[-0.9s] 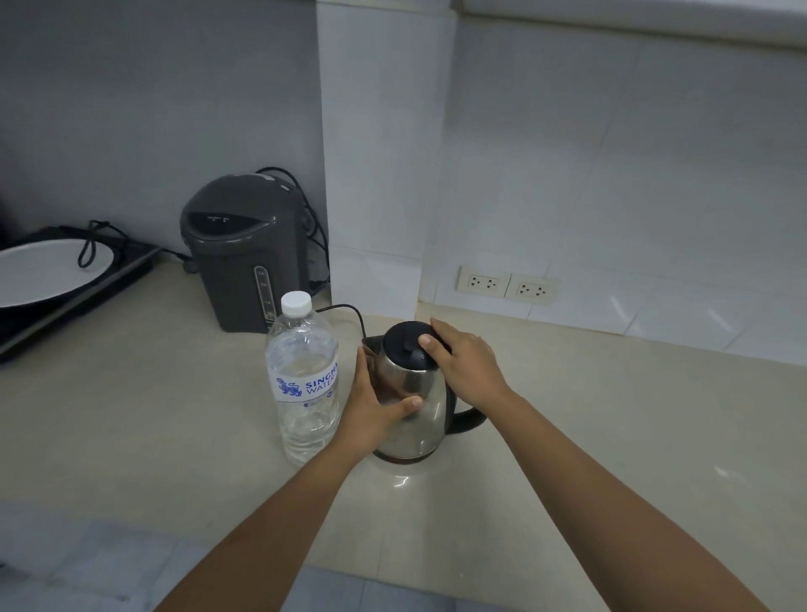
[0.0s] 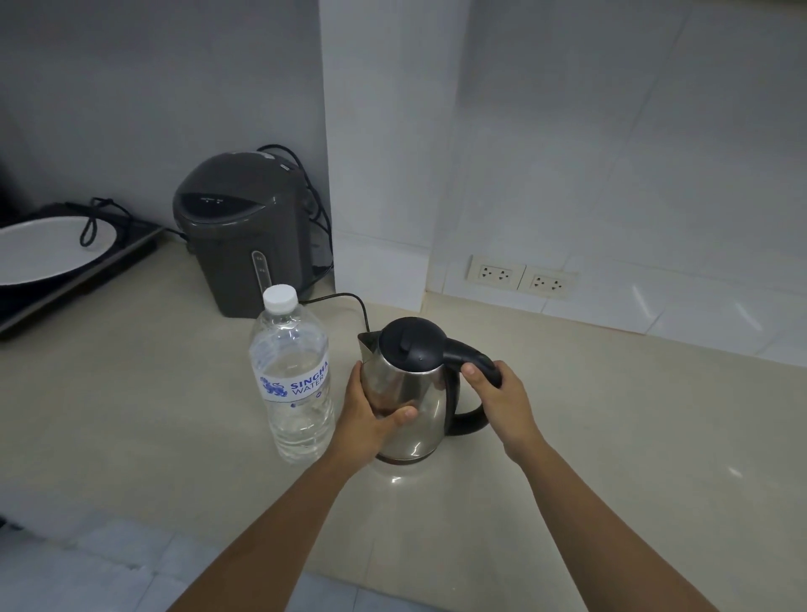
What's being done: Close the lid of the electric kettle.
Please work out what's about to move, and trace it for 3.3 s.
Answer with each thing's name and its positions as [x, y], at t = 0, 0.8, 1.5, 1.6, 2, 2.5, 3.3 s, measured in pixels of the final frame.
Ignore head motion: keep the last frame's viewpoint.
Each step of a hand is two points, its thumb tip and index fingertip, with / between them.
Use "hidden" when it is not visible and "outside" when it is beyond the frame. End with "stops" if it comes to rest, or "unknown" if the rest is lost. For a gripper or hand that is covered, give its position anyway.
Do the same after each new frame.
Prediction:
stainless steel electric kettle: [414, 391] [416, 352] [427, 300] [425, 302] [420, 306] [423, 312] [423, 314]
left hand: [422, 412]/[374, 358] [429, 365]/[375, 318] [437, 301]/[391, 272] [437, 303]/[390, 274] [434, 313]/[386, 282] [434, 316]/[384, 284] [431, 320]/[384, 292]
right hand: [464, 365]/[470, 375] [475, 321]/[481, 328] [471, 270]/[475, 278] [470, 271]/[474, 277] [466, 279]/[468, 285] [468, 281]/[470, 292] [482, 274]/[470, 289]

